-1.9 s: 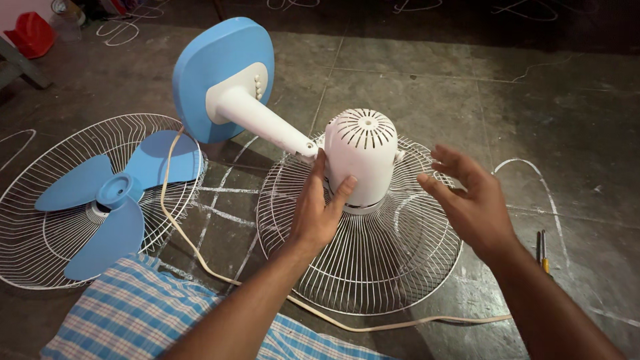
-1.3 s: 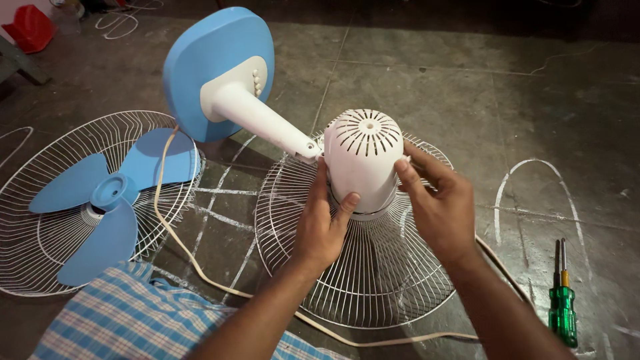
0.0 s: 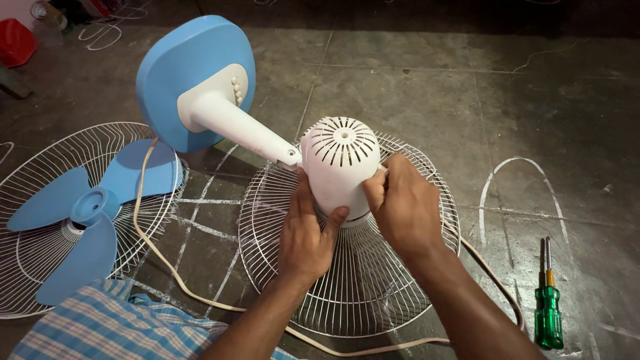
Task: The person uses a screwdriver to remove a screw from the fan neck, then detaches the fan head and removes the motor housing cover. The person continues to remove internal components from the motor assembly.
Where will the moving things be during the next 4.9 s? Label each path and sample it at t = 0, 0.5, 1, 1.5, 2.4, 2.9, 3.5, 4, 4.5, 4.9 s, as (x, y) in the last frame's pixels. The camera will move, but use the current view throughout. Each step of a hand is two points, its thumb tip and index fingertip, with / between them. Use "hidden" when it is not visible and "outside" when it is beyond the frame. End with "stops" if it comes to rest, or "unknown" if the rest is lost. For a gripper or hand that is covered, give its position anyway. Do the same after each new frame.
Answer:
white plastic oscillation knob: (382, 170) (377, 167) (384, 167) (389, 162) (409, 174) (393, 197) (462, 198) outside outside outside
left hand: (347, 209)/(296, 168) (354, 213)/(294, 170) (361, 215)/(301, 177) (362, 210)/(302, 177) (319, 188)/(340, 169) (360, 215)/(376, 182) (448, 206)/(456, 185) outside outside outside
right hand: (374, 170)/(388, 173) (384, 157)/(374, 179) (379, 170)/(392, 187) (407, 166)/(393, 189) (451, 187)/(430, 161) (426, 239)/(404, 216) (522, 248)/(519, 207) outside outside outside

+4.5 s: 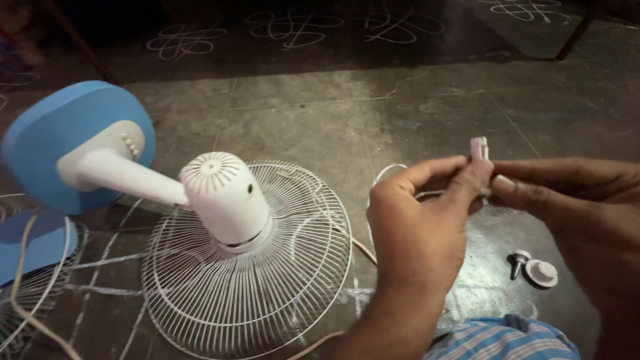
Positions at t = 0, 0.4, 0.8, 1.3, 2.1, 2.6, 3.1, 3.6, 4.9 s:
white vented motor cover: (226, 198) (226, 198) (226, 198) (226, 198) (226, 198) (226, 198) (223, 190) (226, 186) (213, 159)
white plastic oscillation knob: (481, 162) (524, 212) (496, 264) (488, 255) stops
left hand: (486, 161)/(476, 159) (527, 215)/(513, 214) (500, 262)/(494, 262) (479, 266)/(480, 260) (296, 225)/(289, 199) (122, 193)/(143, 187) (166, 194)/(190, 180) (226, 219)/(187, 183) (212, 212)/(152, 150)
right hand: (512, 175)/(497, 166) (551, 231)/(539, 223) (513, 282)/(503, 271) (517, 280)/(508, 264) (430, 169)/(414, 167) (341, 181)/(312, 190) (233, 194)/(256, 151) (218, 216)/(235, 172) (208, 203)/(224, 156)

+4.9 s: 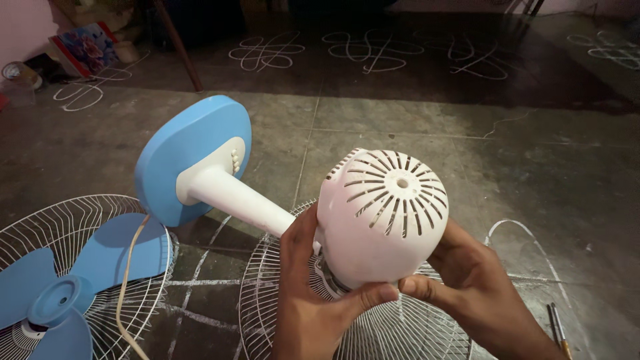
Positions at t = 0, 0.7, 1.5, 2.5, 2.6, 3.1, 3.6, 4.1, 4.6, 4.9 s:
white vented motor cover: (382, 218) (448, 251) (463, 260) (517, 287) (527, 292) outside outside outside outside outside
left hand: (401, 297)/(322, 201) outside/(400, 232) outside/(406, 261) (527, 318)/(514, 294) (553, 325)/(532, 298) outside outside outside outside outside
right hand: (403, 286)/(398, 217) (522, 296)/(485, 247) (530, 277)/(497, 308) outside/(593, 253) outside/(602, 270) outside outside outside outside outside

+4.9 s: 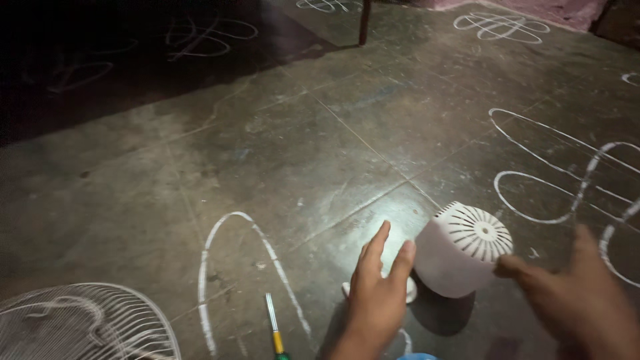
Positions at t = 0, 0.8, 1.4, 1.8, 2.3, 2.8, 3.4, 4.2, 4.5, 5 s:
left hand: (410, 248)/(387, 223) outside/(157, 335) outside outside outside outside outside outside outside outside
right hand: (499, 267)/(584, 233) (159, 309)/(256, 193) outside/(49, 332) outside outside outside outside outside outside outside

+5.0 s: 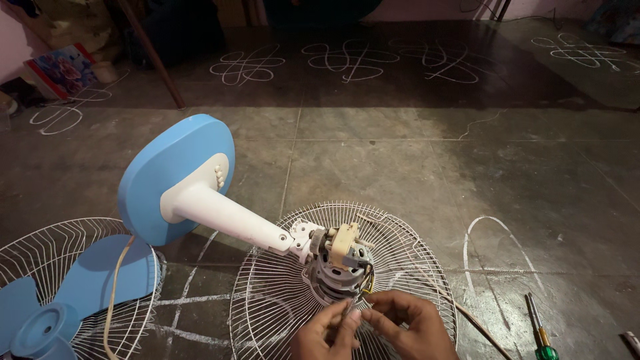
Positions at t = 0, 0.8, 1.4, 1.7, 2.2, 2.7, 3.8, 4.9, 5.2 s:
long metal screw: (351, 307) (381, 302) (430, 272) (455, 272) (528, 249) (628, 245) (616, 347) hidden hidden
long metal screw: (362, 305) (404, 297) (522, 268) (567, 262) outside outside (630, 352) (616, 350) (609, 345)
left hand: (357, 310)/(348, 300) (382, 304)/(384, 302) (433, 284)/(440, 285) (464, 285)/(466, 280) (543, 269)/(536, 270) outside (635, 357)/(616, 354) outside/(501, 356) (304, 316)/(285, 300)
right hand: (366, 313)/(366, 300) (416, 300)/(404, 299) (536, 286)/(517, 285) (582, 282)/(552, 283) outside/(619, 268) outside outside (621, 344)/(629, 348) (577, 314)/(599, 325)

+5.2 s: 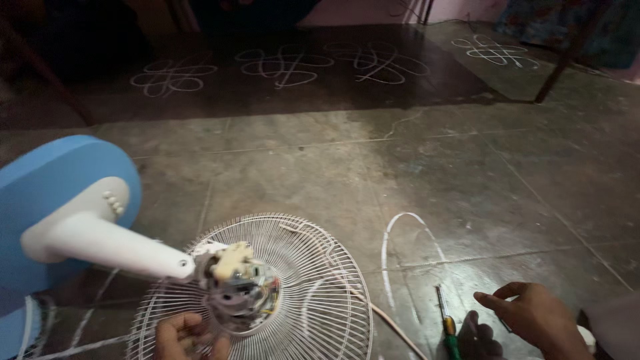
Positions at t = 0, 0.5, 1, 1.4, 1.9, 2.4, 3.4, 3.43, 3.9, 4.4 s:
table fan body with blue base and rear grille: (183, 266) (188, 258) (181, 256) (190, 256) (183, 256) (174, 258) (173, 258) (173, 258) (168, 263) (168, 263)
long metal screw: (503, 323) (491, 319) stops
left hand: (222, 333)/(199, 319) (237, 311)/(224, 293) (236, 305)/(228, 296) (221, 321)/(230, 306) (232, 327)/(236, 309) (222, 324)/(232, 303) (231, 316)/(228, 306) (230, 316)/(226, 305) (241, 314)/(233, 318) (233, 310)/(245, 313)
right hand: (478, 297)/(498, 304) (373, 279)/(386, 270) (261, 328)/(268, 309) (284, 335)/(283, 302) (263, 328)/(277, 301) (248, 321)/(264, 312) (246, 315)/(266, 315) (248, 313)/(267, 314) (274, 317)/(287, 315) (276, 311)/(274, 310)

